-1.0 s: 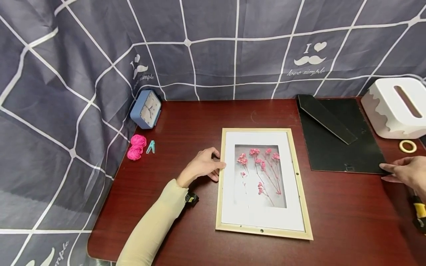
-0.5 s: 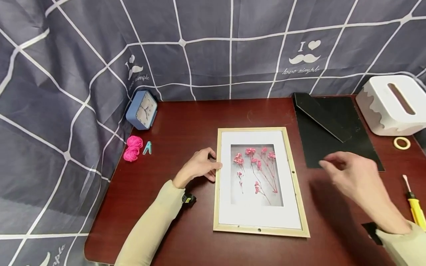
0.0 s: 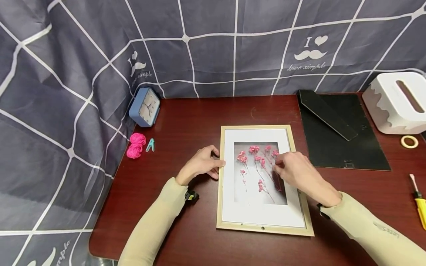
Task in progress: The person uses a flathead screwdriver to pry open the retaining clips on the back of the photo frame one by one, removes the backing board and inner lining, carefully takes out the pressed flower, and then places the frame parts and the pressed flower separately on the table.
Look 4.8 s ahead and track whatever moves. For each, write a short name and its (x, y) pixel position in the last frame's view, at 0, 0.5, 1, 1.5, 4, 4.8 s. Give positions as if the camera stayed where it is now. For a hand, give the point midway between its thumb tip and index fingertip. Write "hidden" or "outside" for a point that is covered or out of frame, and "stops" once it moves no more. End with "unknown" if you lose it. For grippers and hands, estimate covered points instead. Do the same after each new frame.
large branched pink flower sprig: (268, 160) (266, 160) (270, 161) (281, 158) (385, 194) (388, 184)
right hand: (276, 168) (277, 171) (276, 170) (281, 167) (387, 184) (267, 171)

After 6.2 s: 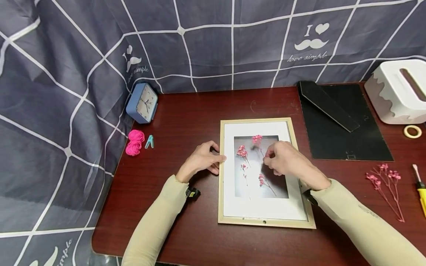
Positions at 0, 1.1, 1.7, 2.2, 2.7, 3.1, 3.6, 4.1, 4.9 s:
long-stemmed pink flower sprig: (260, 147) (344, 168) (362, 175) (363, 174) stops
right hand: (268, 163) (349, 187) (369, 194) (364, 187) (299, 169) (264, 168) (252, 167) (253, 169) (259, 165)

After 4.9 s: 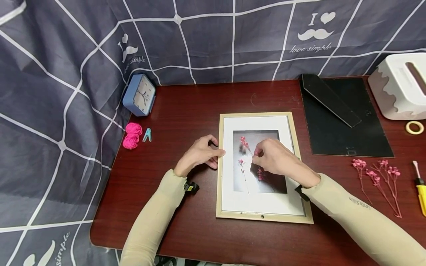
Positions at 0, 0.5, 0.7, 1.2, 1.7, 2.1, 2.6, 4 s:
bushy pale pink flower sprig: (247, 146) (266, 147) (277, 148) (318, 164) (346, 169) (350, 169) (349, 168) (355, 164)
right hand: (258, 161) (276, 164) (287, 167) (326, 182) (353, 188) (357, 187) (352, 180) (250, 180)

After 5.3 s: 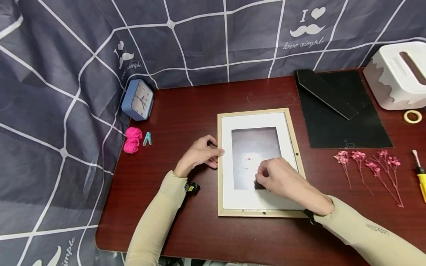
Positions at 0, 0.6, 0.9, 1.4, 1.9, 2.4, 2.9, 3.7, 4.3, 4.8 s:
slender pink flower sprig: (251, 164) (284, 162) (302, 160) (328, 159) (332, 158) (331, 158) stops
right hand: (262, 179) (289, 176) (306, 175) (329, 173) (336, 172) (336, 173) (324, 166) (274, 177) (269, 182) (271, 183)

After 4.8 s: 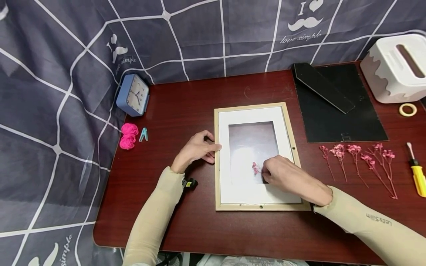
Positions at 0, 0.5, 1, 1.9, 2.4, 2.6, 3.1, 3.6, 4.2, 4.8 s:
short pink flower sprig: (258, 169) (256, 169) (257, 167) (297, 159) (313, 155) (315, 154) (316, 155) (313, 158) stops
left hand: (220, 145) (220, 145) (220, 145) (220, 145) (221, 145) (221, 145) (220, 145) (220, 146) (232, 183) (235, 185)
right hand: (268, 178) (266, 176) (265, 175) (300, 167) (318, 163) (320, 163) (322, 165) (304, 183) (301, 183) (303, 179)

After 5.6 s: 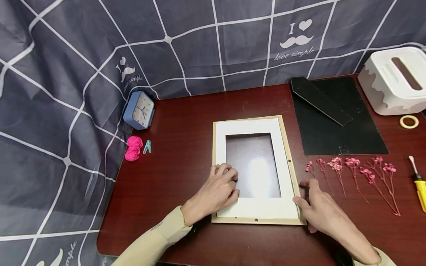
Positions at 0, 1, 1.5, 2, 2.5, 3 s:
white photo mat board: (253, 167) (245, 176) (242, 177) (223, 156) (183, 129) (179, 128)
left hand: (236, 191) (214, 206) (211, 219) (186, 195) (159, 163) (156, 158)

